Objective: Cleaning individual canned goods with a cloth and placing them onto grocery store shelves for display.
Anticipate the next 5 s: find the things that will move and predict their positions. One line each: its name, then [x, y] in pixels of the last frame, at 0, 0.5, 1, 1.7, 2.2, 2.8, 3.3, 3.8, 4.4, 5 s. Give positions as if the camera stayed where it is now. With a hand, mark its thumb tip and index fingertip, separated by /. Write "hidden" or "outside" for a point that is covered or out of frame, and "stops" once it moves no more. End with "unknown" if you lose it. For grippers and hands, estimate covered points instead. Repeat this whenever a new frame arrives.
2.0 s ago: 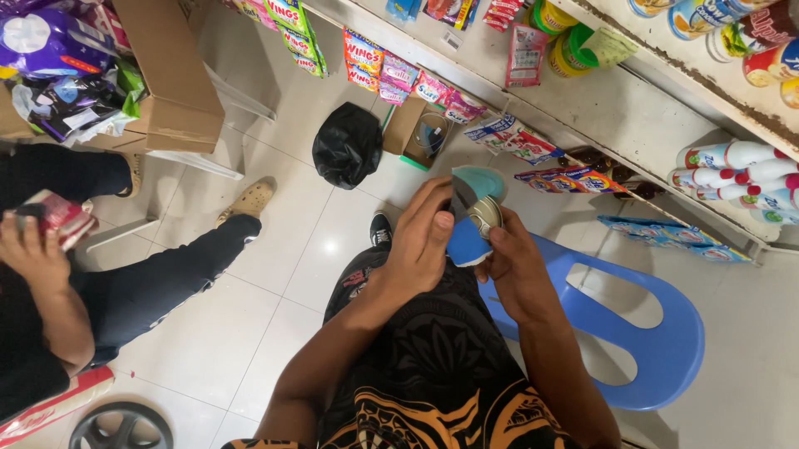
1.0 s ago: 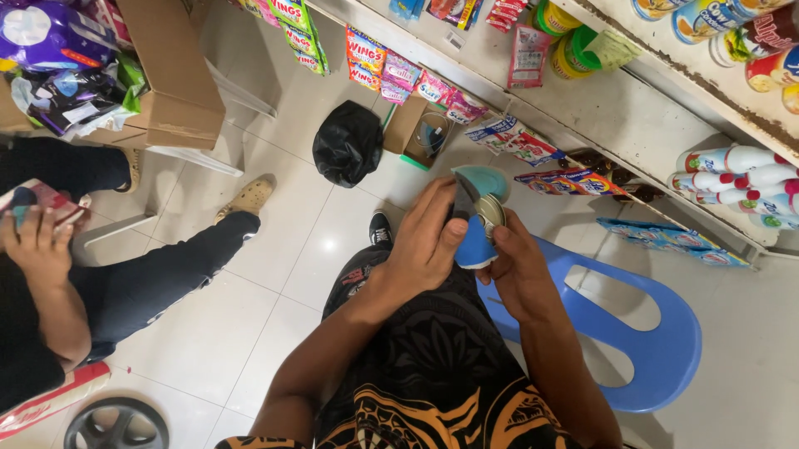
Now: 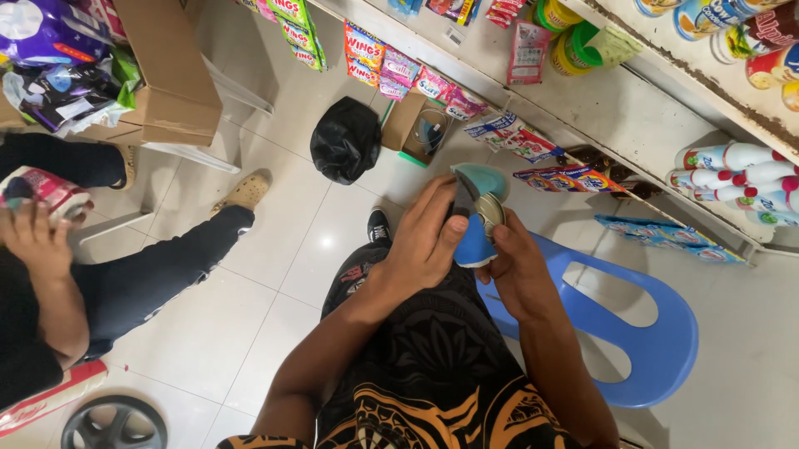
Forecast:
food can with gold pull-tab lid: [488, 215] [488, 216] [487, 220] [484, 218] [484, 221] [489, 215] [464, 214] [460, 238] [481, 248] [505, 238]
blue, grey and teal cloth: [471, 216] [471, 218] [462, 218] [459, 216] [459, 218] [472, 217] [437, 210] [430, 220] [473, 222] [486, 217]
left hand: [466, 213]/[480, 188] [464, 216]/[480, 189] [442, 216]/[466, 175] [441, 210]/[466, 178] [443, 211]/[466, 179] [462, 218]/[484, 187] [407, 198]/[439, 163] [394, 210]/[441, 183] [457, 240]/[473, 215] [488, 257]/[488, 222]
right hand: [499, 221]/[478, 208] [499, 223]/[479, 208] [502, 224]/[487, 205] [498, 222]/[482, 206] [498, 223]/[481, 208] [498, 224]/[490, 198] [480, 259]/[484, 204] [432, 283]/[458, 214] [440, 279]/[464, 224] [443, 272]/[471, 217]

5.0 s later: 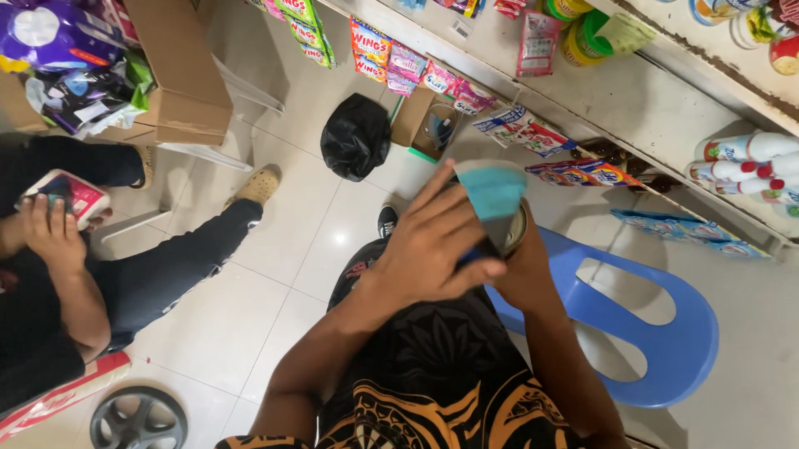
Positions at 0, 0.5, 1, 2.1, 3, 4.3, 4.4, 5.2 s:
food can with gold pull-tab lid: [513, 232] [508, 228] [502, 231] hidden [498, 230] stops
blue, grey and teal cloth: [491, 210] [491, 200] [485, 201] [500, 213] [477, 201] [468, 192] [469, 191] [479, 191]
left hand: [492, 250]/[493, 215] [498, 241]/[504, 205] [496, 241]/[499, 211] [512, 257]/[508, 226] [478, 225]/[492, 198] [472, 227]/[481, 208] [474, 228]/[480, 208] [483, 227]/[485, 207]
right hand: [450, 266]/[479, 210] [453, 260]/[486, 207] [454, 245]/[479, 213] [472, 246]/[488, 206] [453, 265]/[482, 215] [470, 266]/[483, 207] stops

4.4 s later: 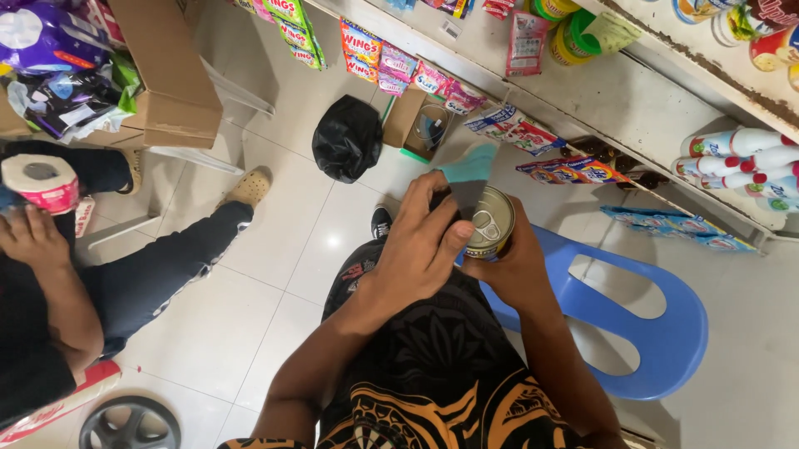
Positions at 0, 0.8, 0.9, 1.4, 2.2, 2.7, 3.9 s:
food can with gold pull-tab lid: [488, 223] [493, 223] [492, 222] [492, 222] [510, 227] [506, 238] [505, 241]
blue, grey and teal cloth: [463, 187] [473, 187] [473, 187] [471, 186] [497, 199] [501, 208] [501, 208]
left hand: [468, 223]/[474, 203] [477, 222]/[479, 202] [477, 221]/[478, 202] [476, 221]/[475, 204] [506, 253]/[495, 219] [511, 263]/[494, 234] [502, 258]/[491, 234]

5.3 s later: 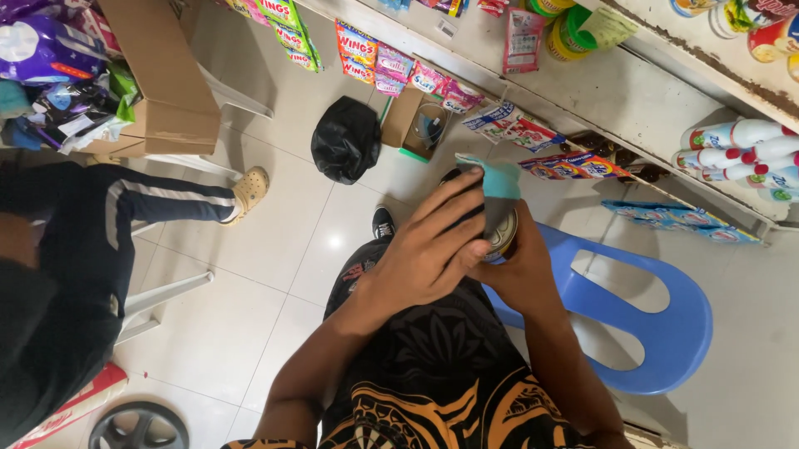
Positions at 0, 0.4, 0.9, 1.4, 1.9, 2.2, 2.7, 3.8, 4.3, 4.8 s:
food can with gold pull-tab lid: [502, 236] [492, 230] [501, 230] [503, 233] [499, 217] [509, 217] [506, 210] [512, 208] [513, 208] [506, 209]
blue, grey and teal cloth: [494, 196] [480, 190] [492, 190] [491, 187] [469, 183] [477, 185] [471, 193] [474, 195] [475, 195] [467, 197]
left hand: [489, 238]/[499, 209] [480, 230]/[489, 201] [491, 229]/[499, 199] [491, 241]/[501, 203] [479, 255]/[474, 187] [490, 248]/[490, 189] [449, 210]/[474, 179] [461, 207]/[479, 171] [459, 211]/[482, 170] [452, 209]/[475, 172]
right hand: [457, 257]/[481, 213] [453, 258]/[474, 211] [459, 261]/[479, 213] [462, 257]/[485, 209] [459, 260]/[489, 195] [462, 258]/[489, 194] [461, 249]/[491, 191] [471, 246]/[503, 189] [471, 247]/[504, 190] [467, 246]/[497, 189]

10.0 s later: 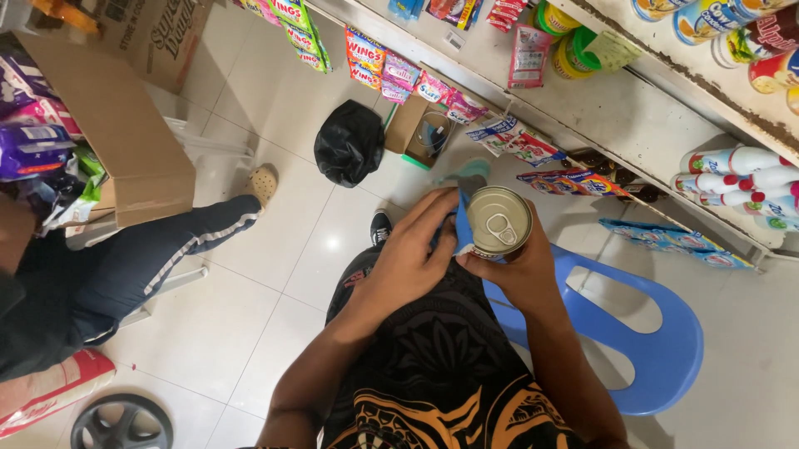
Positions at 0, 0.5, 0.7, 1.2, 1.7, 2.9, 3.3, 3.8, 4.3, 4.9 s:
food can with gold pull-tab lid: [499, 223] [500, 224] [501, 223] [502, 223] [502, 224] [495, 221] [498, 222] [494, 221] [491, 227] [488, 241]
left hand: [446, 225]/[473, 188] [450, 225]/[476, 190] [451, 225]/[476, 190] [449, 226]/[475, 189] [450, 224]/[477, 186] [441, 225]/[464, 187] [445, 226]/[467, 188] [440, 226]/[462, 188] [438, 225]/[460, 195] [471, 239]/[477, 204]
right hand: [459, 261]/[491, 206] [463, 261]/[495, 206] [462, 261]/[496, 207] [461, 260]/[494, 205] [460, 261]/[493, 206] [450, 259]/[483, 208] [451, 260]/[486, 209] [448, 262]/[481, 210] [454, 262]/[484, 209] [446, 260]/[474, 208]

